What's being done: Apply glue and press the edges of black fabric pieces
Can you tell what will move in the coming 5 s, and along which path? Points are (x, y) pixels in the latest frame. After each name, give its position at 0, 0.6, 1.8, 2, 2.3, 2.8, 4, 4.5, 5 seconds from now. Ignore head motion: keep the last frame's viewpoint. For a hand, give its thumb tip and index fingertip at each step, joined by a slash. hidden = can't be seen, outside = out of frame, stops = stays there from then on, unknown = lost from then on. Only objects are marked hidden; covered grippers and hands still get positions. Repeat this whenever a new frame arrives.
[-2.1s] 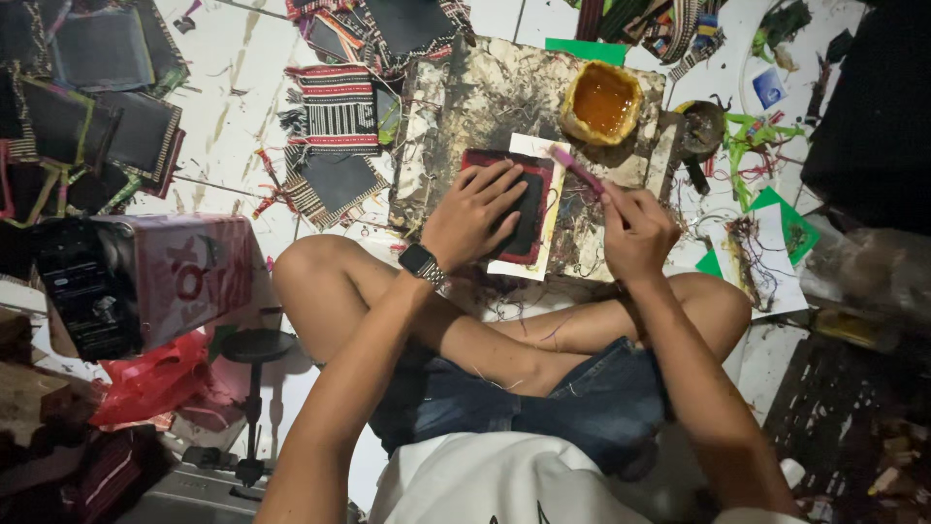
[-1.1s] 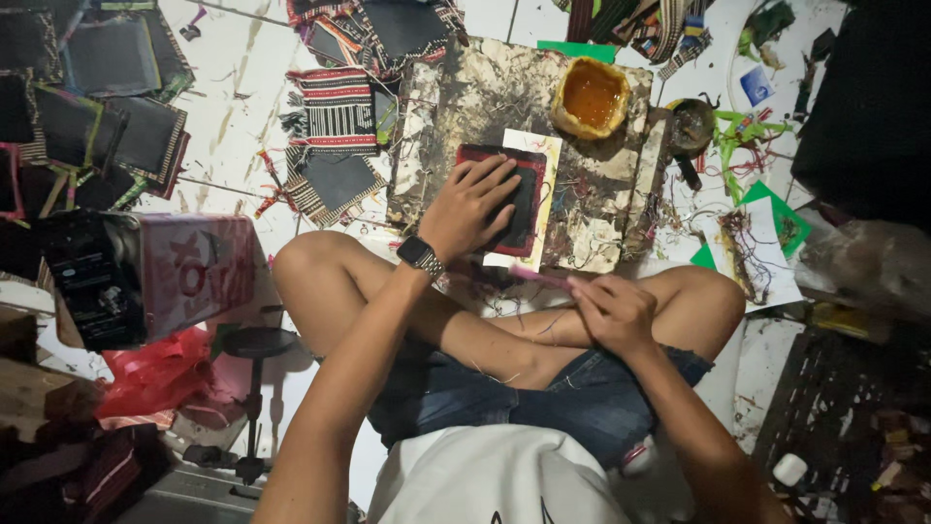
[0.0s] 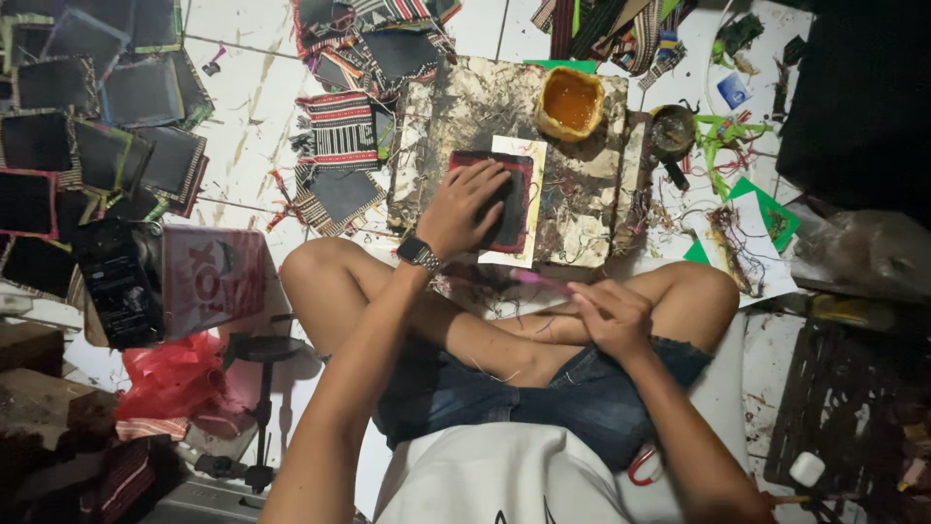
pink toothbrush: (550, 282) (632, 270) (625, 265) (623, 264) (640, 235) (587, 120) (550, 173) (549, 244) (552, 217)
left hand: (500, 204)/(511, 173) (496, 174)/(484, 154) (456, 204)/(427, 162) (453, 204)/(430, 164) (488, 222)/(496, 193) (507, 220)/(516, 201) (500, 215)/(503, 201) stops
right hand: (575, 295)/(570, 285) (641, 296)/(642, 283) (635, 294)/(636, 281) (635, 293)/(635, 280) (643, 265)/(647, 245) (603, 141)/(598, 131) (575, 188)/(571, 177) (572, 257)/(568, 248) (574, 231)/(574, 232)

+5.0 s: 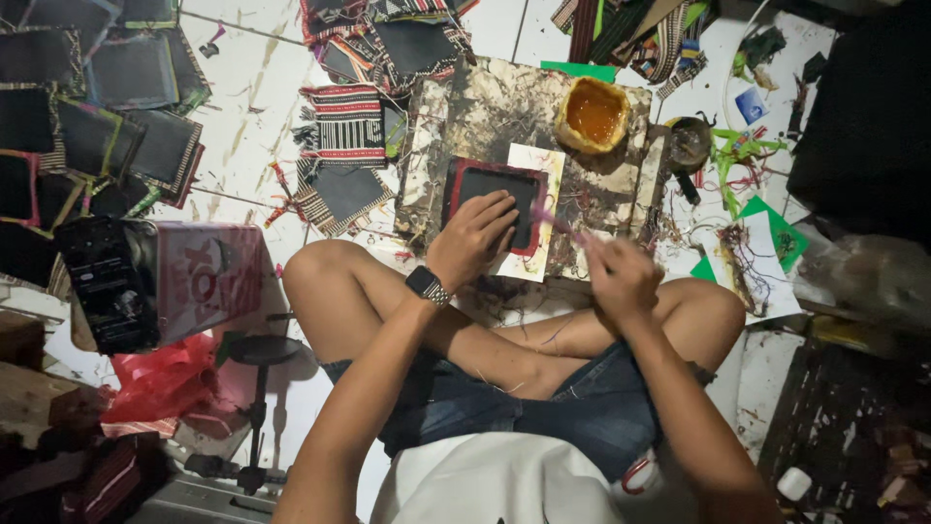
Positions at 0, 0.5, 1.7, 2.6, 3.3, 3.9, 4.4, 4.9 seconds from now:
black fabric square with red border: (496, 205) (496, 205) (496, 205) (496, 205) (500, 204) (462, 184) (493, 192) (502, 200)
pink toothbrush: (567, 229) (555, 274) (571, 182) (653, 289) (653, 296) stops
left hand: (514, 226)/(519, 212) (515, 227)/(520, 213) (514, 228)/(521, 214) (460, 221)/(444, 204) (467, 174)/(466, 184) (444, 201)/(426, 206) (493, 210)/(469, 218) (496, 228)/(474, 224)
right hand: (589, 245)/(589, 246) (580, 283)/(574, 278) (592, 204)/(590, 193) (659, 320)/(659, 307) stops

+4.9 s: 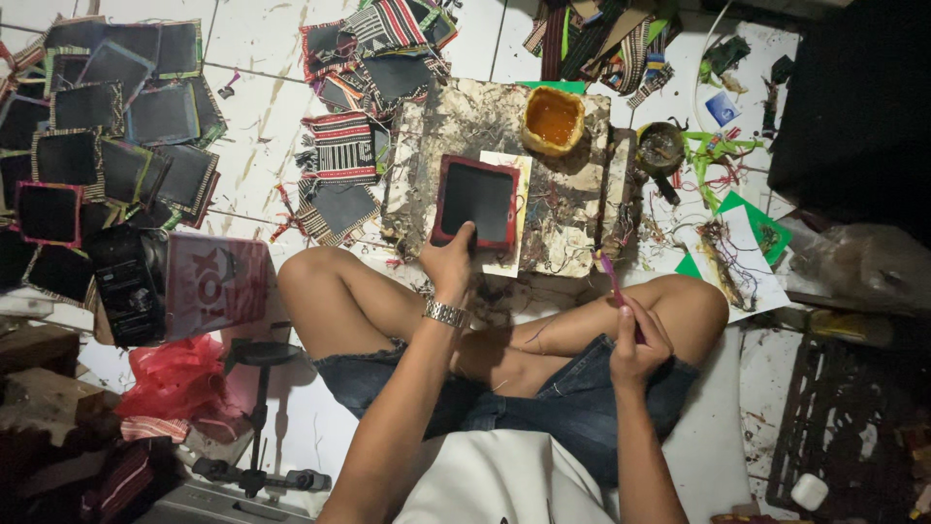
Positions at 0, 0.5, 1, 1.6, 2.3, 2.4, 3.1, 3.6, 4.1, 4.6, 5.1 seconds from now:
pink toothbrush: (614, 282) (614, 283) (613, 281) (572, 129) (592, 152) (599, 161) (599, 249) (537, 224) (529, 249) (526, 269) (535, 198)
left hand: (473, 229)/(455, 228) (461, 253)/(450, 250) (495, 233)/(505, 210) (499, 230)/(505, 207) (479, 225)/(495, 210) (487, 224)/(504, 211) (488, 224)/(497, 218) (485, 228)/(493, 213) (476, 236)/(490, 208) (477, 226)/(491, 213) (477, 219)/(489, 211)
right hand: (625, 306)/(623, 296) (621, 306)/(622, 295) (622, 305)/(624, 294) (590, 153)/(589, 140) (616, 176)/(608, 157) (619, 186)/(615, 166) (592, 245)/(585, 233) (563, 240)/(558, 228) (555, 258)/(549, 250) (556, 277)/(547, 268) (561, 214)/(554, 201)

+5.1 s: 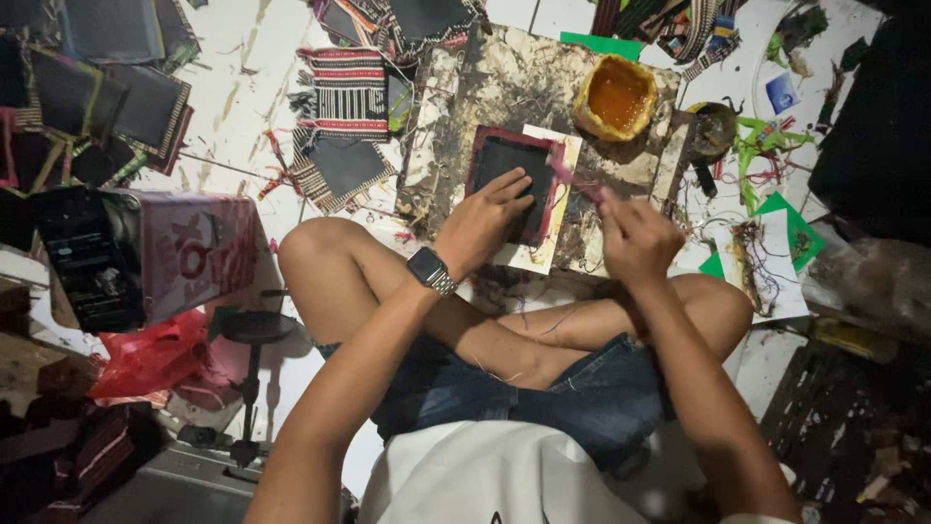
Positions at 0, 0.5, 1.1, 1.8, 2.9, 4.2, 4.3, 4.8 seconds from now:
pink toothbrush: (582, 186) (562, 251) (575, 201) (678, 280) (676, 290) (664, 281) (670, 282) (645, 119)
left hand: (518, 208)/(532, 199) (517, 210)/(524, 189) (518, 213)/(518, 188) (474, 246)/(451, 222) (539, 182)/(544, 118) (484, 193)/(443, 170) (465, 196)/(418, 169) (519, 196)/(528, 184)
right hand: (608, 208)/(604, 193) (588, 261)/(584, 256) (603, 219)/(600, 215) (677, 311)/(686, 296) (677, 320)/(683, 307) (665, 310)/(670, 297) (671, 309)/(675, 297) (661, 154)/(662, 136)

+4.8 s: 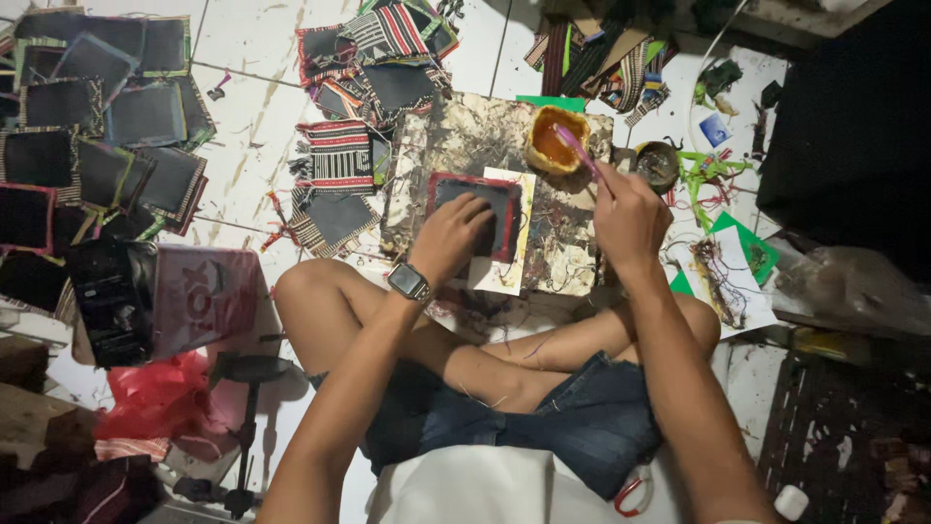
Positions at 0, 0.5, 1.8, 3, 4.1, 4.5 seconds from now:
pink toothbrush: (580, 153) (607, 137) (529, 276) (531, 253) (533, 278) (573, 233)
right hand: (598, 180)/(597, 166) (631, 173)/(622, 152) (554, 286)/(549, 280) (554, 266)/(549, 259) (559, 288)/(552, 281) (590, 252)/(585, 247)

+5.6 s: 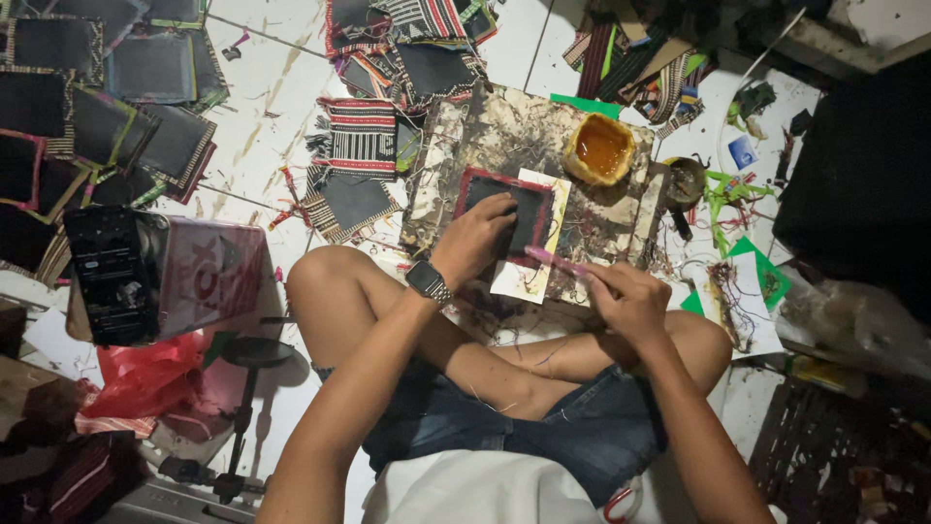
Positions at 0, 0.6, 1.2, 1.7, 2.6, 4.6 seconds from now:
black fabric square with red border: (503, 217) (503, 217) (503, 217) (503, 217) (502, 217) (98, 28)
pink toothbrush: (560, 263) (549, 280) (565, 210) (629, 288) (673, 303) (698, 298)
left hand: (509, 229)/(514, 220) (509, 227)/(514, 222) (508, 226)/(514, 221) (478, 247)/(482, 229) (477, 216)/(452, 201) outside/(202, 14)
right hand: (586, 278)/(582, 267) (576, 290)/(569, 283) (590, 232)/(585, 224) (640, 307)/(639, 298) (676, 330)/(680, 319) (693, 324)/(695, 319)

